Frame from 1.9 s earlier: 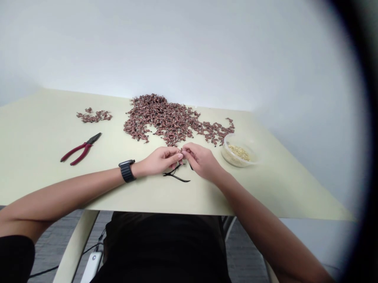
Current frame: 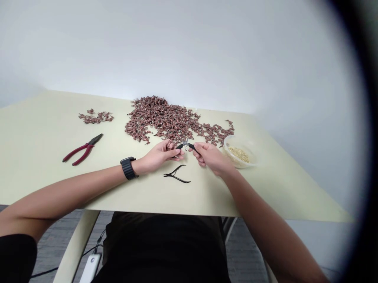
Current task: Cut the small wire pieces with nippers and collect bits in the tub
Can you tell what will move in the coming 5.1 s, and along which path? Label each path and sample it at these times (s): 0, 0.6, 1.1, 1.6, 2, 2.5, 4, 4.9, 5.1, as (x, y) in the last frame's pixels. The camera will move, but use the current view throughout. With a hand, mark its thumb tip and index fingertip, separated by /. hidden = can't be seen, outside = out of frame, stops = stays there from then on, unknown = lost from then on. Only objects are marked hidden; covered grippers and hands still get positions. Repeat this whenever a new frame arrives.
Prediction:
left hand: (180, 149)/(173, 150) (183, 153)/(172, 154) (182, 154)/(176, 155) (180, 148)/(177, 150) (181, 149)/(178, 156) (181, 149)/(178, 156) (180, 149)/(176, 158) (175, 147)/(171, 154) (179, 148)/(173, 158)
right hand: (193, 143)/(191, 151) (174, 162)/(187, 140) (181, 156)/(184, 143) (186, 152)/(188, 150) (185, 156)/(186, 150) (185, 156)/(185, 152) (185, 156)/(184, 151) (187, 149)/(187, 155) (185, 155)/(185, 151)

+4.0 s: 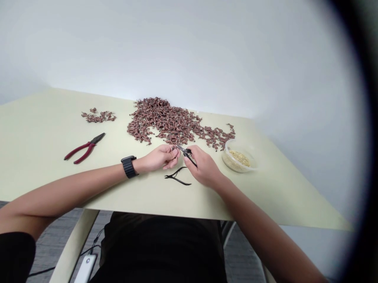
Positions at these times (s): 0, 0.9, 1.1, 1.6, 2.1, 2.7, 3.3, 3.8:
left hand: (181, 151)/(177, 160) (177, 148)/(172, 156) (180, 150)/(174, 160) (180, 150)/(174, 160) (169, 148)/(171, 149) (179, 149)/(175, 158) (179, 149)/(174, 158) (170, 149)/(171, 151)
right hand: (186, 158)/(185, 153) (188, 151)/(188, 157) (186, 157)/(186, 154) (184, 158)/(185, 158) (188, 149)/(183, 160) (186, 158)/(186, 154) (186, 158)/(186, 154) (187, 152)/(183, 163)

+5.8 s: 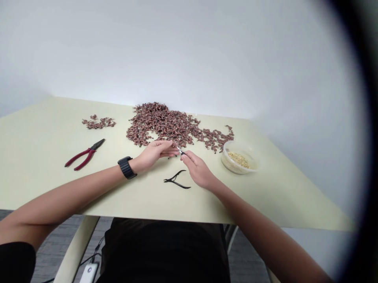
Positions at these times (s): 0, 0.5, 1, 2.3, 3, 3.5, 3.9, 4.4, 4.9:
left hand: (172, 142)/(177, 147) (174, 145)/(177, 146) (173, 147)/(175, 130) (174, 147)/(174, 155) (169, 151)/(175, 147) (176, 149)/(175, 156) (175, 149)/(174, 157) (176, 151)/(174, 158) (170, 151)/(175, 150)

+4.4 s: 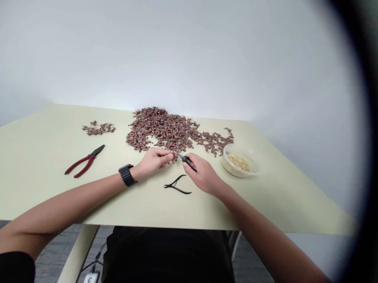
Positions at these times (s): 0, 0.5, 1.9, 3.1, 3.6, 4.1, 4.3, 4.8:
left hand: (175, 156)/(174, 163) (170, 156)/(175, 155) (175, 158)/(176, 164) (172, 160)/(171, 162) unknown
right hand: (185, 164)/(187, 165) (187, 159)/(182, 170) (183, 170)/(183, 168) (179, 165)/(181, 164) (178, 159)/(182, 160) (178, 160)/(182, 161) (180, 162)/(184, 163) (182, 163)/(185, 164)

